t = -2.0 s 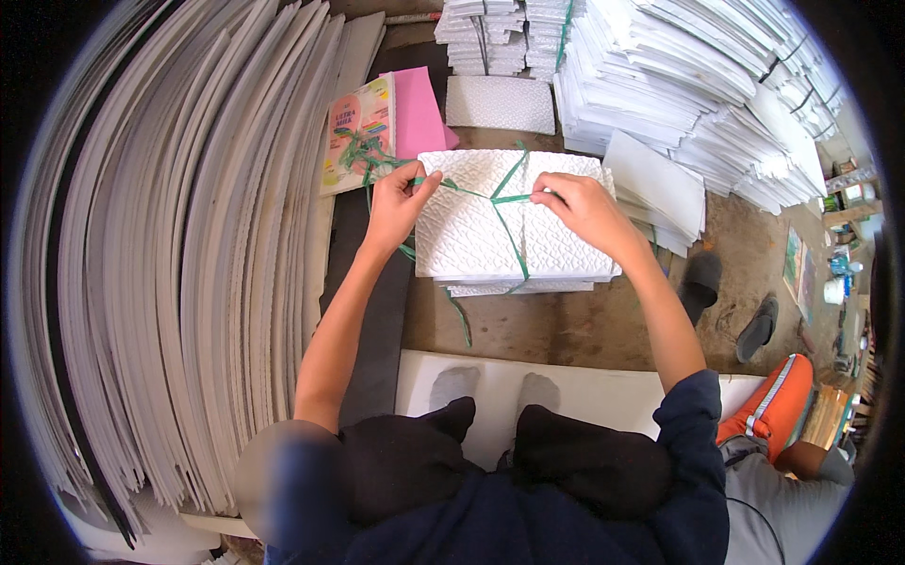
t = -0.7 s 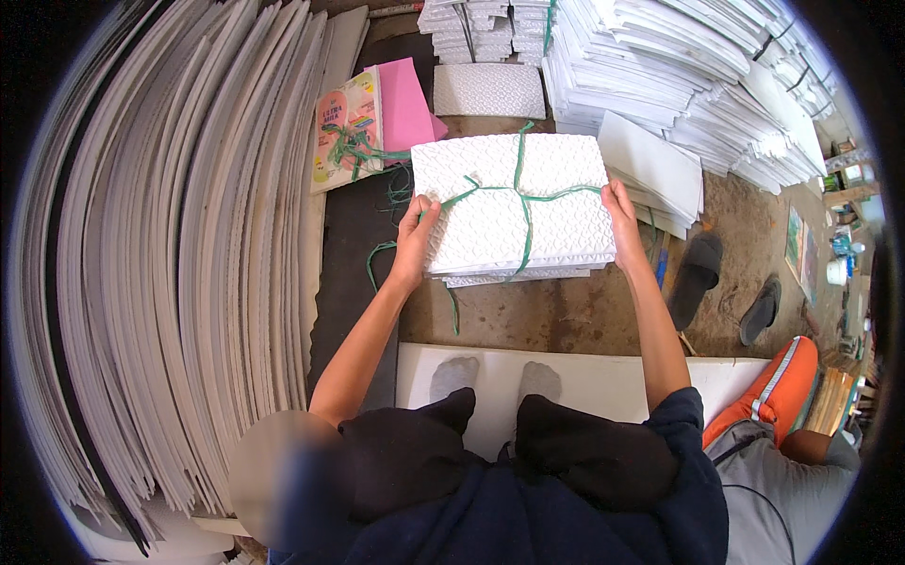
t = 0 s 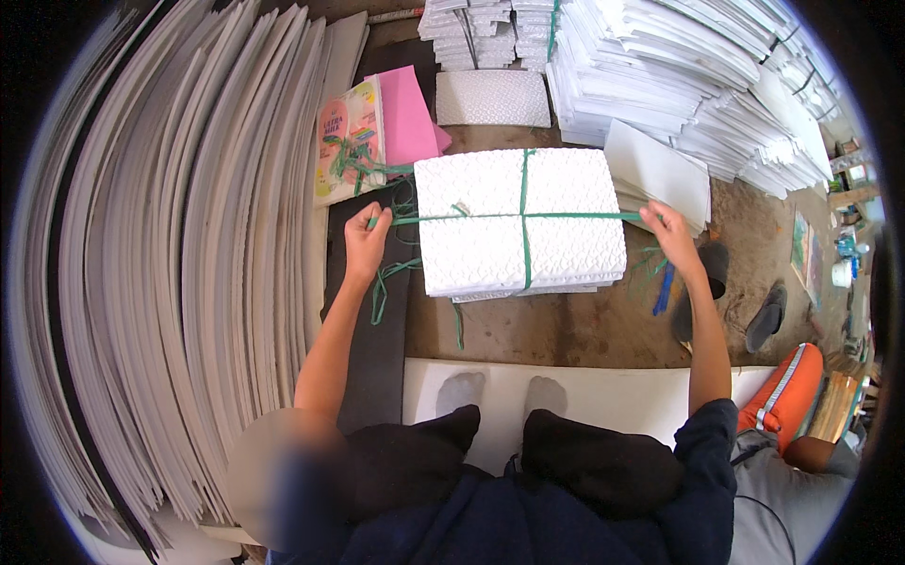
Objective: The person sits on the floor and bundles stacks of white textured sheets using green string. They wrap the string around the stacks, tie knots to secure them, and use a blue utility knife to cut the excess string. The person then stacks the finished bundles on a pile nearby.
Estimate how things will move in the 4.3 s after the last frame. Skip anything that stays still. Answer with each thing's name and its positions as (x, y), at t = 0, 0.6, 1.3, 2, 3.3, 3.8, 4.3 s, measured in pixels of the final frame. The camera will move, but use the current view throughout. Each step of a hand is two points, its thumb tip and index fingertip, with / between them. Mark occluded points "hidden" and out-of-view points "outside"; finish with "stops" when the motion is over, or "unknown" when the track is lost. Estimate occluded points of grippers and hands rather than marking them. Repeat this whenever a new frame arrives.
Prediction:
stack of white textured sheets: (520, 223) (520, 223) (518, 244) (521, 221) (521, 206) (525, 221) (525, 245)
green string: (523, 216) (524, 232) (527, 253) (526, 216) (516, 216) (521, 220) (524, 239)
left hand: (387, 210)/(368, 230) (383, 232)/(376, 250) (439, 273)/(447, 277) (436, 269)/(443, 266) (444, 279)/(439, 269) (433, 224)/(418, 243) (437, 202)/(421, 216)
right hand: (641, 209)/(648, 217) (640, 229)/(645, 242) (606, 254)/(598, 248) (607, 254)/(597, 246) (593, 287)/(596, 288) (613, 230)/(620, 253) (613, 211)/(620, 227)

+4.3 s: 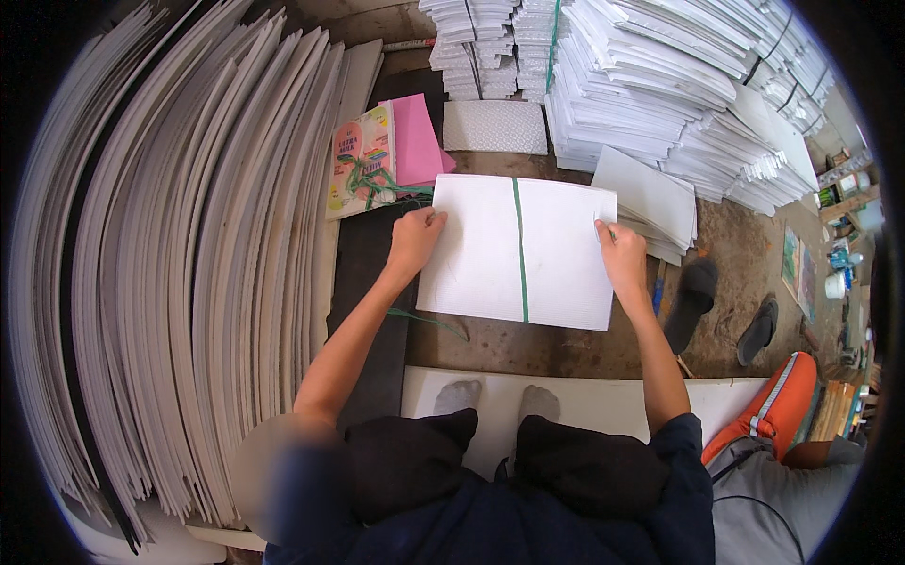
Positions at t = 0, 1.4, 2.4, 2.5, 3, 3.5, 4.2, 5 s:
green string: (520, 247) (523, 243) (525, 236) (526, 237) (528, 239) (543, 236) (546, 242) (538, 249)
left hand: (444, 212)/(429, 225) (525, 267)/(517, 260) (540, 195)/(532, 191) (540, 195)/(532, 191) (539, 189)/(532, 184) (516, 218)/(513, 211) (540, 226)/(529, 227) (540, 239)/(538, 243)
right hand: (600, 221)/(606, 238) (511, 241)/(513, 252) (508, 238)/(514, 246) (507, 237)/(512, 246) (511, 238)/(519, 252) (534, 220)/(530, 235) (560, 255)/(561, 254) (539, 266)/(534, 265)

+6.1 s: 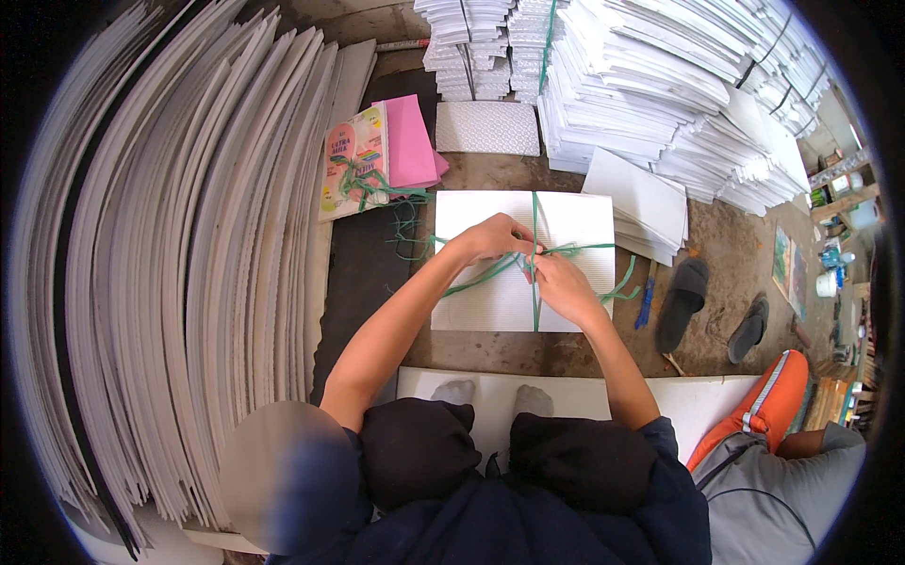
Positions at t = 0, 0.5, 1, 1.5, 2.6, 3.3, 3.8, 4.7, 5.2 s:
green string: (534, 254) (535, 249) (533, 248) (539, 245) (523, 239) (538, 225) (543, 225) (533, 226) (552, 230)
left hand: (536, 253)/(533, 250) (535, 245)/(533, 241) (529, 244)/(527, 247) (537, 253)/(532, 230) (503, 210)/(508, 228) (524, 232)/(535, 207) (539, 223)/(537, 237) (525, 211)/(516, 229) (517, 200)/(520, 208)
right hand: (537, 271)/(535, 274) (549, 275)/(546, 271) (580, 254)/(583, 235) (559, 241)/(562, 238) (548, 243)/(546, 219) (537, 197)/(530, 206) (663, 159)/(653, 169) (523, 234)/(530, 212) (617, 207)/(607, 205)

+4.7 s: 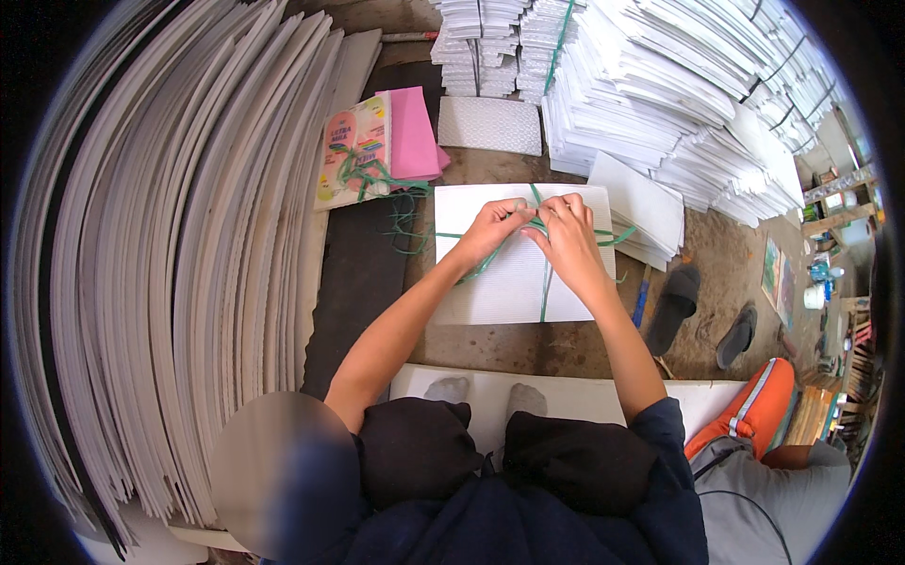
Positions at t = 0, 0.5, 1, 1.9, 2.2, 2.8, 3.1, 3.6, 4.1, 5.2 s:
green string: (540, 226) (559, 232) (553, 247) (552, 251) (552, 254) (555, 253) (555, 249) (554, 252) (546, 244) (525, 240)
left hand: (533, 211)/(523, 228) (526, 200)/(527, 207) (552, 208)/(551, 197) (541, 207)/(540, 191) (486, 294)/(485, 242) (549, 240)/(550, 225) (549, 237)/(555, 215) (565, 215)/(563, 205) (488, 176)/(484, 180) (503, 265)/(494, 256)
right hand: (530, 234)/(537, 213) (624, 213)/(614, 210) (544, 264)/(559, 268) (550, 260)/(551, 262) (553, 260)/(555, 259) (551, 263)/(556, 265) (548, 267)/(554, 265) (546, 269)/(552, 266) (544, 265)/(549, 265) (545, 262)/(546, 262)

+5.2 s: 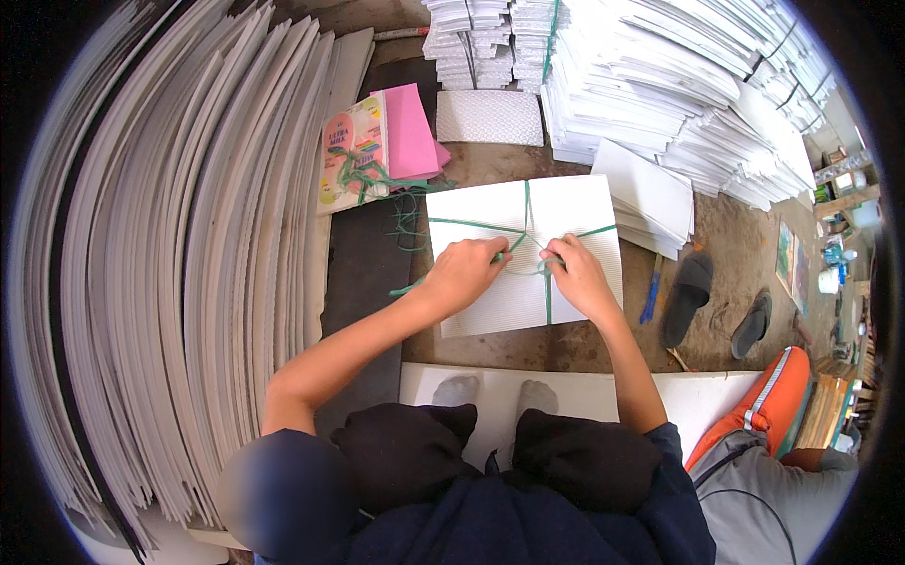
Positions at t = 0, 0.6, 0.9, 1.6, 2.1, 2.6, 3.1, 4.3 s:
green string: (529, 237) (546, 247) (548, 243) (523, 233) (522, 239) (524, 233) (527, 229) (535, 236)
left hand: (506, 263)/(497, 255) (541, 257)/(547, 248) (544, 264)/(550, 259) (511, 232)/(527, 244) (523, 242)/(523, 258) (520, 238)/(522, 250) (514, 225)/(515, 246) (525, 236)/(521, 253)
right hand: (550, 259)/(551, 259) (550, 274)/(551, 270) (549, 209)/(558, 232) (542, 241)/(536, 222) (530, 236)/(535, 225) (531, 228)/(529, 197) (626, 193)/(621, 173) (543, 248)/(553, 217)

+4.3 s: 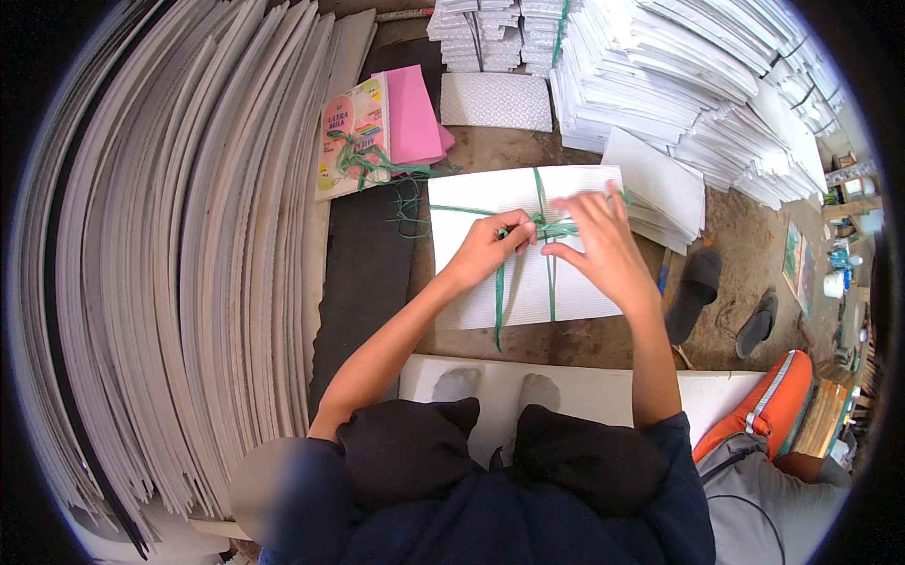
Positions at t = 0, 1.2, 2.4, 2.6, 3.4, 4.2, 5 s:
left hand: (532, 228)/(527, 246) (462, 251)/(451, 247) (429, 230)/(429, 209) (443, 228)/(439, 217) (503, 244)/(487, 222) (515, 240)/(499, 251) (517, 218)/(530, 236)
right hand: (552, 242)/(564, 210) (596, 212)/(600, 242) (540, 241)/(541, 224) (544, 240)/(546, 224) (618, 204)/(597, 215) (605, 217)/(601, 236) (592, 198)/(591, 174)

